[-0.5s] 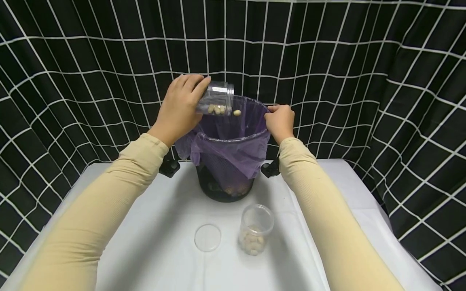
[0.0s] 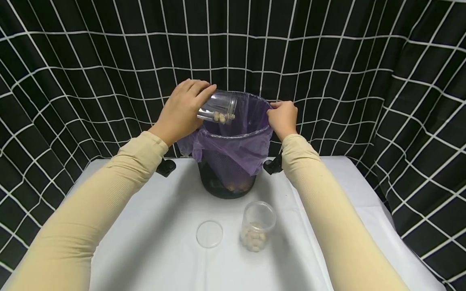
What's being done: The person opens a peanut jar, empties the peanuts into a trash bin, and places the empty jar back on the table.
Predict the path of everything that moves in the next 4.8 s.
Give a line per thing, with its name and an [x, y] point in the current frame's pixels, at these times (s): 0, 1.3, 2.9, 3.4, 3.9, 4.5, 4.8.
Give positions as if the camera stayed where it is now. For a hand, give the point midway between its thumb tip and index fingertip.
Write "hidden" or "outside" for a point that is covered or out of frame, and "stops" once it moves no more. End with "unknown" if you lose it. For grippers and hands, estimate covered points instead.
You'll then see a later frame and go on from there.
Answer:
clear plastic jar: [216, 106] [217, 103] [222, 108] [223, 103] [206, 100] [180, 129] [172, 142]
left hand: [220, 103] [218, 98] [227, 94] [224, 94] [210, 104] [192, 135] [187, 148]

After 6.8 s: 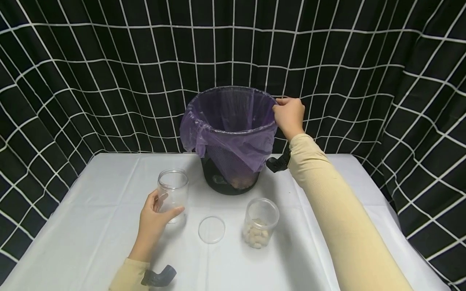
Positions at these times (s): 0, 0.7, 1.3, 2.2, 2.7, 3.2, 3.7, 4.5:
clear plastic jar: [173, 195] [175, 204] [175, 206] stops
left hand: [189, 192] [190, 199] [191, 201] [180, 200] [173, 198] [202, 207] [232, 215] [259, 215]
right hand: [282, 107] [282, 107] [282, 107] [278, 106] [285, 123] [292, 157] [288, 182] [276, 203]

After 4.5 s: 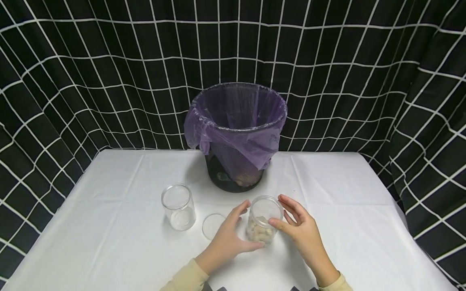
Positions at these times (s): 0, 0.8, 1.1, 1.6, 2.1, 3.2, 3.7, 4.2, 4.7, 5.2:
clear plastic jar: [263, 221] [262, 220] [263, 219] [258, 214] [246, 203] [244, 199] [245, 202] [246, 202] [247, 203] [244, 199]
clear round plastic lid: [267, 210] [267, 211] [267, 211] [264, 206] [256, 193] [255, 191] [258, 193] [258, 194] [260, 194] [259, 190]
left hand: [264, 214] [269, 216] [270, 215] [266, 212] [256, 201] [249, 197] [251, 199] [251, 201] [253, 202] [248, 196]
right hand: [281, 201] [274, 204] [274, 204] [270, 199] [264, 188] stops

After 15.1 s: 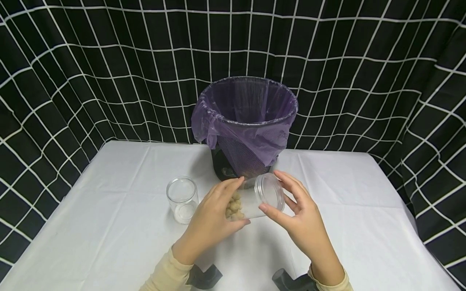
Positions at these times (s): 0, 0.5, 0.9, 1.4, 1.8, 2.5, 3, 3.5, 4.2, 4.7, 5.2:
clear plastic jar: [250, 198] [250, 197] [250, 197] [250, 197] [250, 197] [250, 198] [251, 198] [251, 198] [251, 198] [250, 198] [233, 181]

